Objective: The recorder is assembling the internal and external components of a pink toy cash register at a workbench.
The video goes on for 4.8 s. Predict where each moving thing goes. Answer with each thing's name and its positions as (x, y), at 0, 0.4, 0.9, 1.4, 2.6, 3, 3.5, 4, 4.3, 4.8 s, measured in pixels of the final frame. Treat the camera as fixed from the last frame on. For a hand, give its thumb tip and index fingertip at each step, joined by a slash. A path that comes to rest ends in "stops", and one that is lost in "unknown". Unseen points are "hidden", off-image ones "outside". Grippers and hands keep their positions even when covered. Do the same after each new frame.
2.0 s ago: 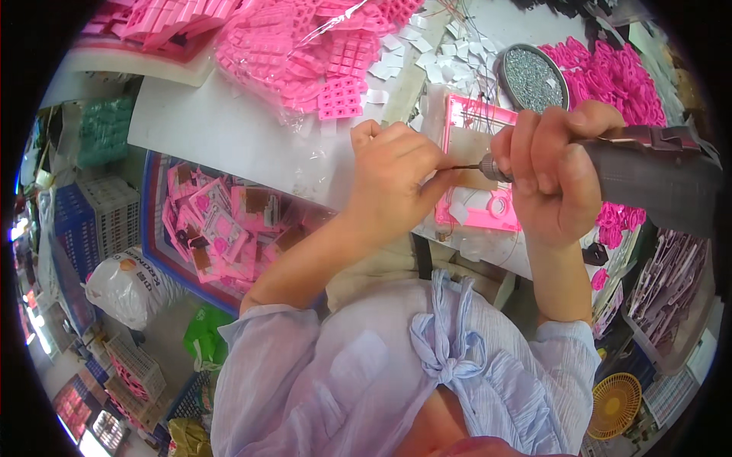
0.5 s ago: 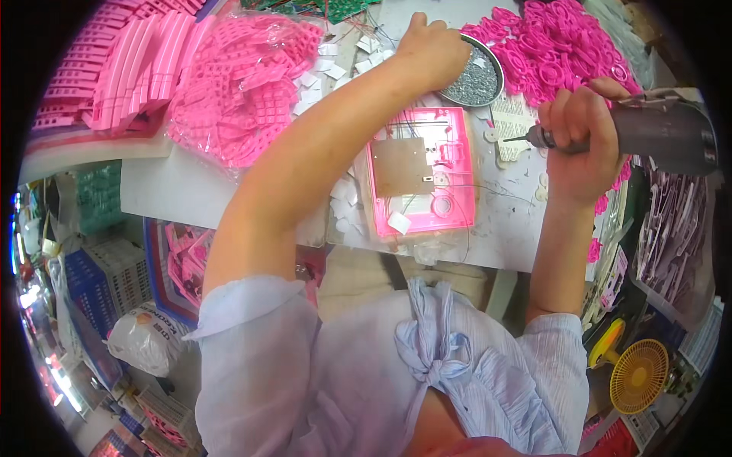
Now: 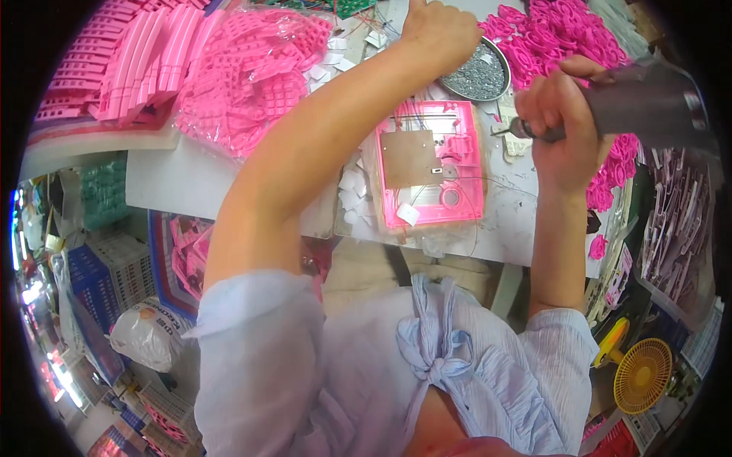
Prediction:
gray electric screwdriver: (623, 109) (602, 203) (588, 202) (588, 183) (578, 107) (611, 74) stops
small white paper backing: (408, 214) hidden hidden hidden hidden hidden hidden hidden (410, 196) (414, 196)
left hand: (466, 40)/(463, 40) (429, 202)/(421, 195) (426, 200)/(414, 183) (424, 197)/(417, 190) (421, 219)/(418, 204) (419, 164)/(418, 158) (417, 193)/(418, 187) (417, 192)/(421, 185) (410, 193)/(414, 187) (419, 192)/(420, 189)
right hand: (569, 87)/(570, 61) (543, 204)/(536, 142) (485, 194)/(498, 148) (501, 180)/(502, 130) (474, 135)/(481, 83) (433, 187)/(431, 141) (434, 185)/(435, 176) (439, 187)/(437, 176) (439, 185)/(437, 175) (438, 183)/(439, 167)

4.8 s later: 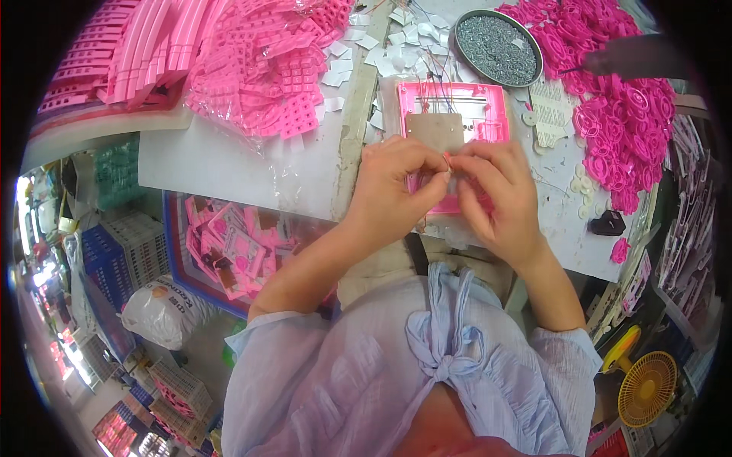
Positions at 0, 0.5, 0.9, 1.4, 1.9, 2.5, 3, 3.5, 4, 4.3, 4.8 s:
small white paper backing: (435, 183) (439, 183) (431, 161) (420, 132) hidden hidden hidden hidden hidden hidden hidden
left hand: (441, 180)/(442, 177) (433, 167)/(434, 161) (433, 174)/(440, 156) (407, 134)/(403, 107) (427, 229)/(439, 212) (405, 198)/(421, 189) (411, 216)/(420, 206) (409, 214)/(408, 203) (430, 203)/(441, 196) (445, 196)/(455, 190) (407, 204)/(420, 195)
right hand: (462, 171)/(463, 154) (456, 188)/(458, 179) (452, 199)/(449, 182) (462, 217)/(448, 197) (454, 207)/(446, 187) (446, 210)/(447, 194) (450, 212)/(447, 187) (443, 221)/(430, 184) (454, 213)/(443, 182) (482, 208)/(479, 182) (505, 216)/(509, 207)

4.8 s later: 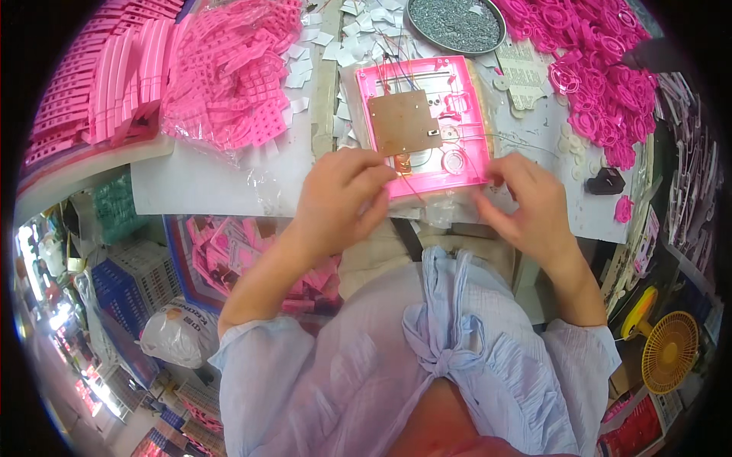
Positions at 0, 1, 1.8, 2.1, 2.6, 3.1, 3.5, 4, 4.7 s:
left hand: (385, 191)/(395, 178) (432, 195)/(440, 188) (391, 210)/(398, 178) (430, 208)/(438, 184) (447, 206)/(465, 187) (446, 210)/(473, 184) (427, 172)/(438, 145) (377, 77)/(374, 66) (414, 110)/(417, 100)
right hand: (489, 187)/(492, 176) (474, 207)/(474, 179) (481, 174)/(482, 162) (481, 182)/(484, 172) (483, 190)/(483, 181) (500, 198)/(488, 181) (412, 78)/(431, 74) (412, 100)/(417, 91) (415, 53)/(384, 42)

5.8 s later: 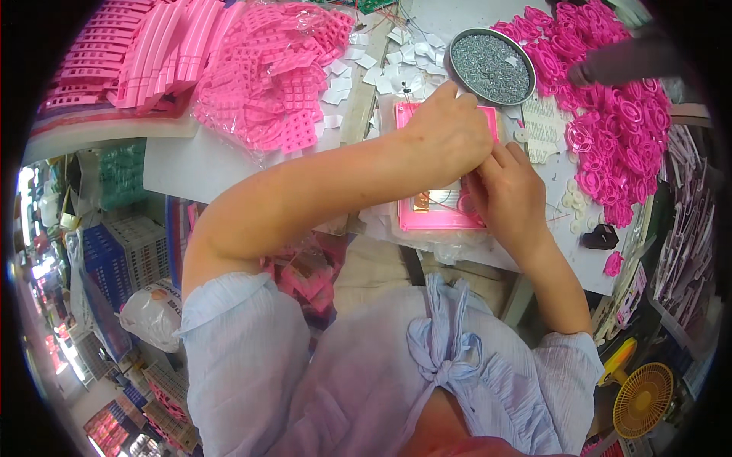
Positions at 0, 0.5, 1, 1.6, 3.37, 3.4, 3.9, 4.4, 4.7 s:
left hand: (449, 154)/(454, 149) (451, 133)/(445, 121) (450, 130)/(447, 122) (449, 129)/(448, 125) (432, 119)/(428, 110) (437, 124)/(432, 117) (438, 139)/(431, 136) (427, 145)/(432, 138) (428, 150)/(435, 142)
right hand: (473, 171)/(475, 163) (470, 145)/(475, 136) (469, 142)/(472, 132) (490, 155)/(478, 144) (491, 137)/(485, 118) (479, 137)/(473, 118) (470, 147)/(466, 125) (483, 169)/(475, 151) (477, 173)/(472, 158)

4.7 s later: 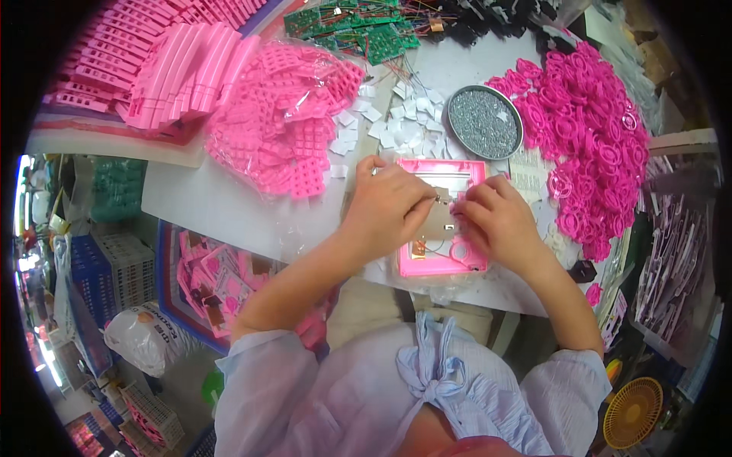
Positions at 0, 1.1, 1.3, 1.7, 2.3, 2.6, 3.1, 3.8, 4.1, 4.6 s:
black plastic module: hidden hidden (499, 165) (462, 210) (449, 207) (433, 212) stops
left hand: (425, 203)/(432, 196) (410, 187)/(408, 182) (409, 184)/(406, 178) (414, 186)/(412, 177) (412, 186)/(412, 178) (414, 194)/(416, 187) (412, 209)/(415, 200) (416, 204)/(415, 197) (418, 206)/(421, 196) (416, 208)/(422, 198)
right hand: (467, 223)/(463, 210) (477, 38)/(478, 28) (513, 153)/(504, 127) (472, 232)/(476, 194) (492, 206)/(491, 197) (455, 218)/(454, 183) (448, 225)/(436, 198) (449, 226)/(444, 196) (444, 229)/(440, 191) (439, 233)/(438, 198)

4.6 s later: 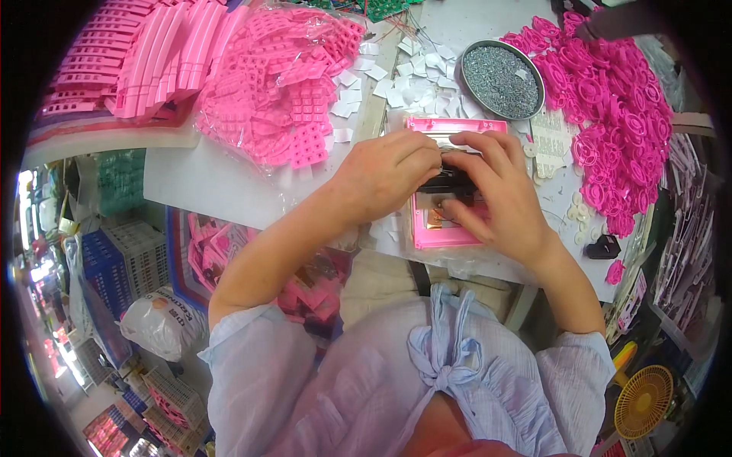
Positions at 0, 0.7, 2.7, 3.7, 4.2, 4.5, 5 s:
gray electric screwdriver: (627, 19) (627, 19) (684, 135) (652, 240) (626, 243) (602, 196) (585, 192)
left hand: (430, 173)/(436, 161) (429, 173)/(433, 161) (498, 74)/(498, 71) (459, 202)/(463, 203) (458, 210)/(454, 189) (438, 203)/(432, 169) (444, 205)/(437, 171)
right hand: (457, 200)/(455, 161) (464, 194)/(461, 142) unknown

